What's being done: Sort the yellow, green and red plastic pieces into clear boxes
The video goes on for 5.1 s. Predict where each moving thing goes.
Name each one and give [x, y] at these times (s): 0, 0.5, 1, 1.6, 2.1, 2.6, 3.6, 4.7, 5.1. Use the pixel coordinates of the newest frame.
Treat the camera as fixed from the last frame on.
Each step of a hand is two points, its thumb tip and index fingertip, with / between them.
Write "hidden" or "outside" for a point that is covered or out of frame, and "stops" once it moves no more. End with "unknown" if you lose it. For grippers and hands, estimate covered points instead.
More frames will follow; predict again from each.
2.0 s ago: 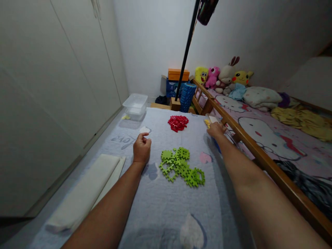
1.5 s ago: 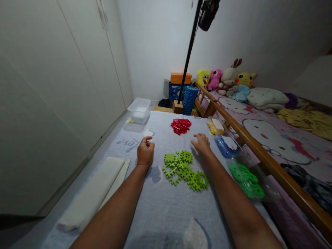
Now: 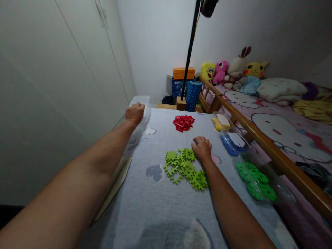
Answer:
clear plastic box: [140, 107] [145, 118] [153, 149] [155, 151] [155, 152] [157, 151] [157, 154] stops
clear plastic lid: [140, 102] [145, 112] [153, 145] [154, 147] [153, 149] [156, 149] [156, 151] [154, 151] [153, 152]
left hand: [141, 110]/[143, 111] [150, 130]/[153, 132] [153, 167]/[156, 169] [164, 164]/[157, 153] [153, 162]/[146, 151] [154, 161]/[145, 148] [157, 163]/[145, 147] [160, 167]/[146, 147] [160, 167]/[147, 146]
right hand: [194, 144]/[193, 141] [194, 144]/[193, 141] [194, 144]/[193, 142] [181, 157]/[178, 153] [169, 150]/[170, 142] [164, 138]/[165, 136] [168, 136]/[168, 129] [167, 147]/[170, 129] [164, 150]/[169, 128]

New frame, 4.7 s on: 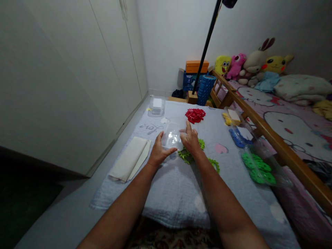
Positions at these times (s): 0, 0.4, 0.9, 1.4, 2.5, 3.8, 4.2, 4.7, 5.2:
clear plastic lid: [173, 135] [172, 135] [172, 133] [171, 132] [168, 135] [156, 137] [160, 139] [162, 135] [162, 135]
solid lime green square piece: [191, 140] [191, 140] [191, 140] [191, 140] [191, 140] [191, 140] [191, 140] [192, 143] [184, 140]
left hand: [176, 148]/[164, 132] [176, 148]/[165, 131] [165, 141]/[163, 132] [162, 139]/[155, 129] [159, 138]/[154, 137] [154, 139]/[154, 133] [154, 137]/[155, 133] [169, 142]/[168, 137] [166, 142]/[165, 138]
right hand: [182, 134]/[185, 119] [180, 136]/[185, 118] [184, 136]/[185, 125] [183, 141]/[181, 131] [185, 141]/[182, 139] [187, 137]/[187, 134] [198, 141]/[198, 138] [189, 145]/[189, 141] [185, 143]/[185, 140]

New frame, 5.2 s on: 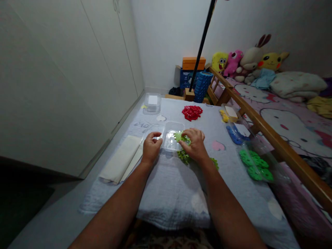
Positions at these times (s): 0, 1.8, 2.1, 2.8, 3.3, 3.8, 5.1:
clear plastic box: [172, 138] [180, 139] [179, 137] [172, 141] stops
solid lime green square piece: [178, 137] [171, 151] stops
lime green toothed frame piece: hidden hidden hidden hidden hidden [188, 148] [182, 150]
right hand: [181, 141]/[181, 137] [196, 135]/[191, 132] [191, 138]/[186, 136] [180, 158]/[179, 146] [187, 153]/[187, 143] [189, 153]/[186, 143] [179, 151]/[178, 151]

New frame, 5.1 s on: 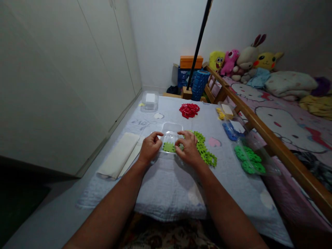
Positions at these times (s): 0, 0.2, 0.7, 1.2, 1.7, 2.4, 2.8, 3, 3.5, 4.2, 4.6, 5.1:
lime green toothed frame piece: [179, 146] [179, 146] [177, 148] [176, 147] [171, 147] [171, 147] [171, 147] [171, 147] hidden hidden hidden hidden
lime green toothed ring piece: hidden hidden hidden hidden hidden [183, 156] [193, 144] [182, 141] [174, 146] stops
lime green toothed triangle piece: hidden hidden hidden hidden hidden hidden hidden hidden hidden [195, 141] [195, 137] [193, 130]
right hand: [176, 147]/[175, 147] [178, 145]/[176, 146] [179, 145]/[176, 145] [181, 145]/[177, 145] [185, 143]/[179, 139] [187, 150]/[185, 149] [194, 140]/[194, 140] [185, 138]/[184, 138] [174, 142]/[171, 142] [197, 140]/[198, 138] [197, 140]/[196, 140] [199, 134]/[200, 134]

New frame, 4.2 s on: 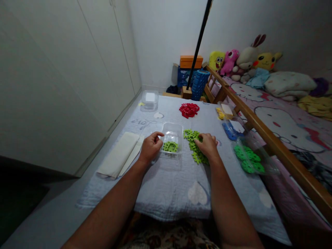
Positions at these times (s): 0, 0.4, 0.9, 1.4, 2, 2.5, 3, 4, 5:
lime green toothed triangle piece: [195, 140] [195, 137] [193, 129] [171, 136] [173, 141] [173, 141] [173, 141] hidden hidden
lime green toothed grid piece: hidden hidden hidden hidden [193, 136] [196, 135] [195, 136] [173, 140] [170, 146]
right hand: [196, 140]/[198, 138] [197, 140]/[196, 140] [199, 134]/[199, 134] [178, 136]/[176, 137] [196, 131]/[195, 130] [195, 137]/[197, 133] [197, 133]/[196, 133] [175, 136]/[174, 135] [188, 136]/[188, 132]

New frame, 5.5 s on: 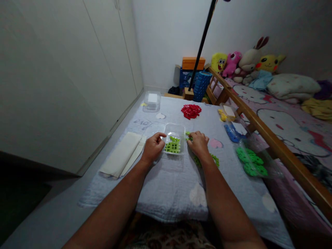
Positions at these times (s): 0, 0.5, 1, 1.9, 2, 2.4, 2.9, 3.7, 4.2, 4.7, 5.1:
lime green toothed open piece: [189, 136] [188, 136] [189, 132] [177, 135] [176, 137] stops
right hand: [190, 140]/[189, 138] [190, 142]/[186, 137] [191, 138]/[189, 134] [179, 138]/[176, 135] [179, 138]/[176, 136] [181, 139]/[176, 137] [180, 141]/[173, 141] [175, 145]/[172, 146] [174, 144]/[172, 144] [194, 139]/[192, 137] [192, 141]/[193, 137]

